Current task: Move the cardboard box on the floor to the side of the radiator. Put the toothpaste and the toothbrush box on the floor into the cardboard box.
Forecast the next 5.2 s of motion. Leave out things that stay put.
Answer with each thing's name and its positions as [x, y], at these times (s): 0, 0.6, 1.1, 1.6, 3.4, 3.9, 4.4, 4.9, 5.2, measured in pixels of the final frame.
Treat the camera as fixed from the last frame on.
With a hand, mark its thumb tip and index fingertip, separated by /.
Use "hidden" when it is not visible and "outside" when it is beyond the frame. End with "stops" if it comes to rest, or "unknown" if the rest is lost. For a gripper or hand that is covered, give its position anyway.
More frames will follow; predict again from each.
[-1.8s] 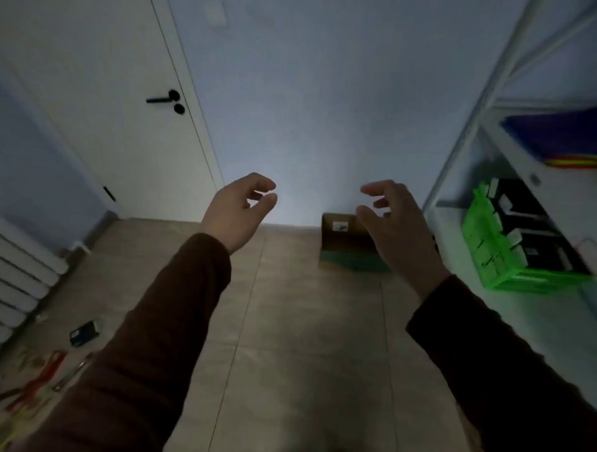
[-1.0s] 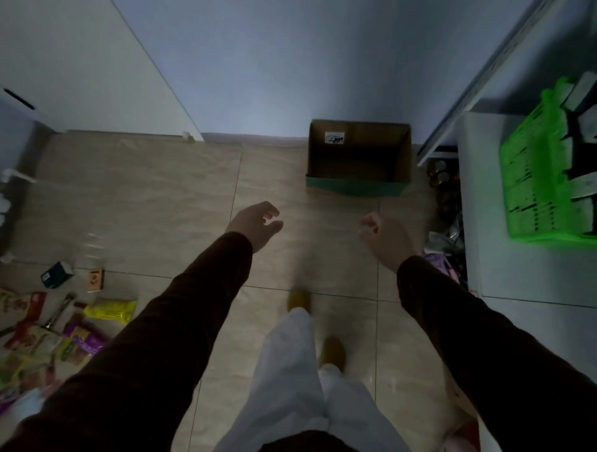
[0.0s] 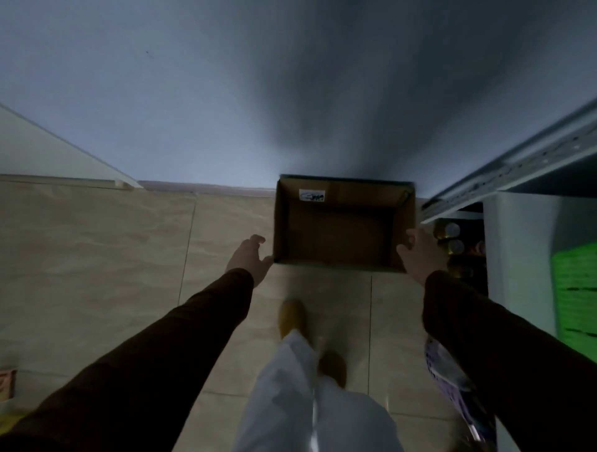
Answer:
open cardboard box: [344, 224] [347, 229] [310, 236] [214, 251] outside outside outside stops
left hand: [272, 257]/[262, 241] [283, 231]/[273, 218] [235, 249]/[227, 234] [93, 319]/[76, 305] outside outside outside outside outside
right hand: [399, 245]/[409, 231] [399, 232]/[414, 225] [375, 224]/[380, 212] [256, 212]/[255, 194] outside unknown

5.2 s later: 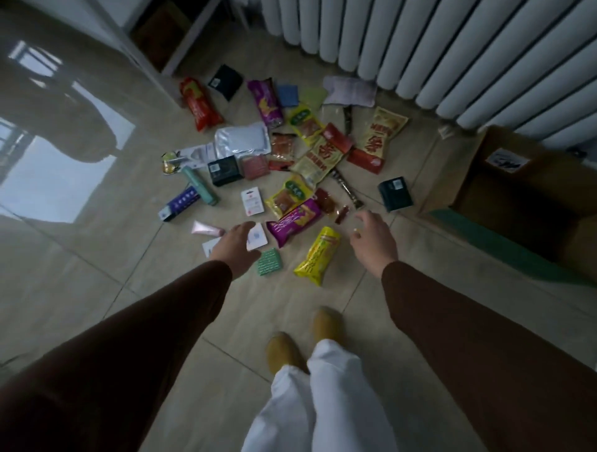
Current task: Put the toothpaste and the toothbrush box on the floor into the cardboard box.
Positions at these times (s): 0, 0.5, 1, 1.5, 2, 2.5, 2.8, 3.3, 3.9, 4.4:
blue toothpaste box: [179, 203] [179, 203] [179, 203] [179, 203] [183, 204] [200, 201] [203, 210] [185, 219] [264, 304] [373, 317]
teal toothbrush box: [200, 185] [200, 185] [200, 185] [200, 185] [200, 185] [200, 183] [208, 196] [187, 200] [267, 280] [378, 294]
pink tube: [207, 228] [207, 228] [207, 228] [207, 228] [206, 223] [250, 198] [247, 202] [227, 250] [314, 368] [438, 383]
small white box: [252, 201] [252, 201] [252, 201] [252, 201] [252, 201] [252, 201] [253, 199] [237, 250] [332, 373] [465, 385]
left hand: [258, 256]/[252, 225] [171, 246]/[167, 222] [117, 230]/[119, 206] [160, 216]/[163, 193] [175, 214]/[178, 197] [192, 208]/[206, 190] [193, 215]/[204, 202] [170, 232]/[179, 212] [252, 333]/[256, 300] [378, 351]/[373, 313]
right hand: [356, 232]/[355, 215] [237, 214]/[240, 202] [175, 226]/[189, 215] [197, 228]/[205, 214] [208, 228]/[212, 216] [242, 203]/[252, 202] [238, 205]/[247, 206] [215, 247]/[214, 254] [305, 377]/[307, 380] [450, 393]/[445, 397]

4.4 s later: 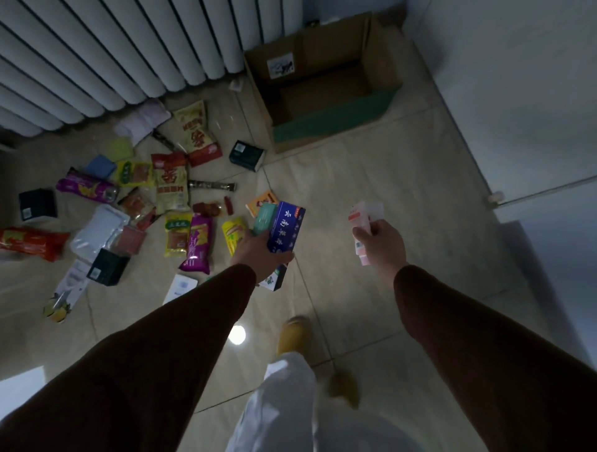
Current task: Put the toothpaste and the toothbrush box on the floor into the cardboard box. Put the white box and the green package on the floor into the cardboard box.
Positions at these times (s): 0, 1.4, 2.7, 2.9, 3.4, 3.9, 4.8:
blue toothpaste box: [283, 240] [294, 103] [300, 100] stops
teal toothbrush box: [264, 222] [275, 92] [288, 111] stops
pink tube: [359, 233] [331, 92] [309, 104] stops
small white box: [371, 216] [334, 78] [323, 108] stops
long white flat box: [179, 292] [179, 292] [179, 292] [179, 292] [179, 292] [179, 292] [116, 279]
green patterned package: [212, 291] [212, 291] [212, 291] [212, 291] [212, 291] [212, 291] [150, 268]
left hand: [292, 254]/[272, 236] [306, 82]/[287, 86] [199, 204]/[194, 196] [171, 246]/[165, 237] [112, 303]/[111, 288] [152, 309]/[143, 296] [111, 279]/[109, 279]
right hand: [355, 229]/[359, 235] [327, 66]/[331, 70] [243, 172]/[237, 163] [227, 205]/[223, 197] [181, 266]/[185, 254] [190, 289]/[204, 279] [149, 269]/[152, 265]

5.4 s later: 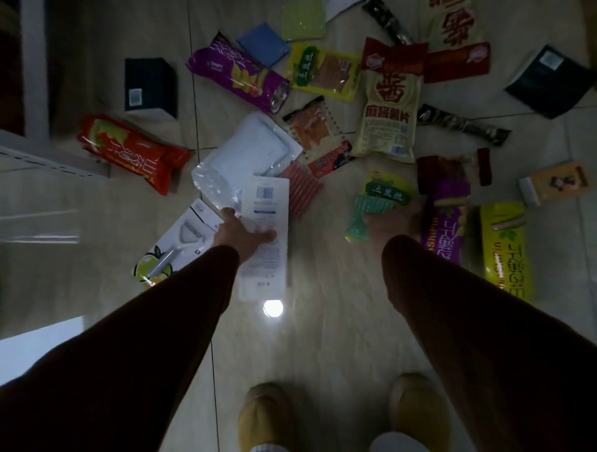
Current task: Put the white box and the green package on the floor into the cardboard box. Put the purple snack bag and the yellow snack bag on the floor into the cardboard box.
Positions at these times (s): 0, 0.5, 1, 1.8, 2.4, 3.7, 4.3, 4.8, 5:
long white flat box: [264, 239] [305, 280] [544, 335] outside outside outside stops
green patterned package: [368, 218] [404, 272] outside outside outside outside stops
dark green box: [238, 216] [274, 264] [499, 292] outside outside outside stops
yellow and green snack packet: [383, 203] [420, 254] outside outside outside outside stops
left hand: [278, 233]/[238, 216] [328, 283]/[302, 268] outside unknown
right hand: [371, 215]/[406, 206] [406, 275]/[414, 265] outside unknown

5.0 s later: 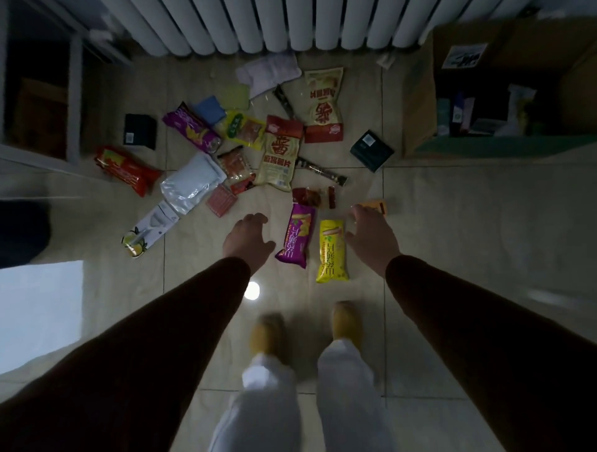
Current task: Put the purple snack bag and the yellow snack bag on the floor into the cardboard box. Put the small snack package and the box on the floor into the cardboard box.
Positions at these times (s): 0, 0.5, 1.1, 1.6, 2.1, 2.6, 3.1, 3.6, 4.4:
purple snack bag: [297, 235] [297, 235] [298, 236] [320, 226] [412, 217] [453, 174] [491, 126] [511, 100] [511, 100]
yellow snack bag: [331, 251] [331, 251] [328, 251] [390, 255] [496, 235] [537, 179] [556, 125] [532, 104] [532, 104]
left hand: [274, 241]/[266, 219] [287, 232]/[277, 212] [303, 241]/[291, 228] [332, 232]/[319, 203] [452, 228]/[427, 201] [516, 167]/[485, 146] [581, 89]/[537, 81] [562, 89]/[544, 79] [428, 157]/[415, 136]
right hand: [346, 232]/[350, 214] [327, 240]/[350, 230] [318, 254]/[339, 252] [377, 256]/[409, 259] [518, 241]/[547, 238] [581, 167]/outside outside outside [480, 139]/[479, 118]

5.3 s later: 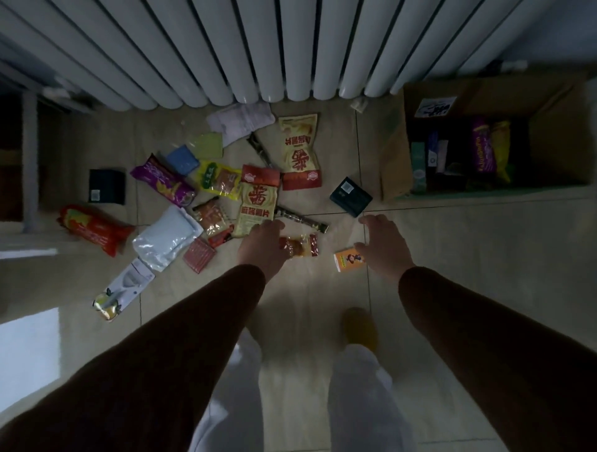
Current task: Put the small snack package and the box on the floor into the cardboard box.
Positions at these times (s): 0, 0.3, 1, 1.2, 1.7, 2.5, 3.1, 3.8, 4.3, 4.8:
small red and clear snack packet: [299, 246] [299, 246] [302, 250] [298, 246] [276, 237] [254, 216] [255, 226] [318, 275] [448, 290] [476, 209]
small orange box: [350, 258] [350, 258] [348, 262] [345, 264] [324, 262] [293, 223] [303, 230] [417, 291] [548, 288] [557, 201]
beige and red chip bag: [257, 200] [257, 200] [257, 200] [257, 200] [257, 200] [258, 203] [256, 209] [322, 249] [449, 260] [473, 184]
black stick sachet: [302, 220] [302, 220] [302, 220] [302, 220] [302, 220] [300, 218] [307, 226] [431, 292] [569, 293] [575, 244]
left hand: [288, 247]/[282, 226] [275, 248]/[273, 228] [292, 255]/[291, 235] [290, 251]/[290, 247] [268, 243]/[273, 234] [250, 221]/[230, 217] [261, 226]/[258, 225] [320, 272]/[315, 256] [457, 282]/[443, 265] [487, 199]/[468, 188]
right hand: [357, 243]/[361, 218] [348, 258]/[353, 236] [353, 271]/[356, 252] [344, 269]/[352, 255] [319, 262]/[333, 256] [291, 227]/[299, 217] [295, 228]/[304, 224] [416, 292]/[426, 284] [566, 289]/[564, 280] [570, 193]/[571, 191]

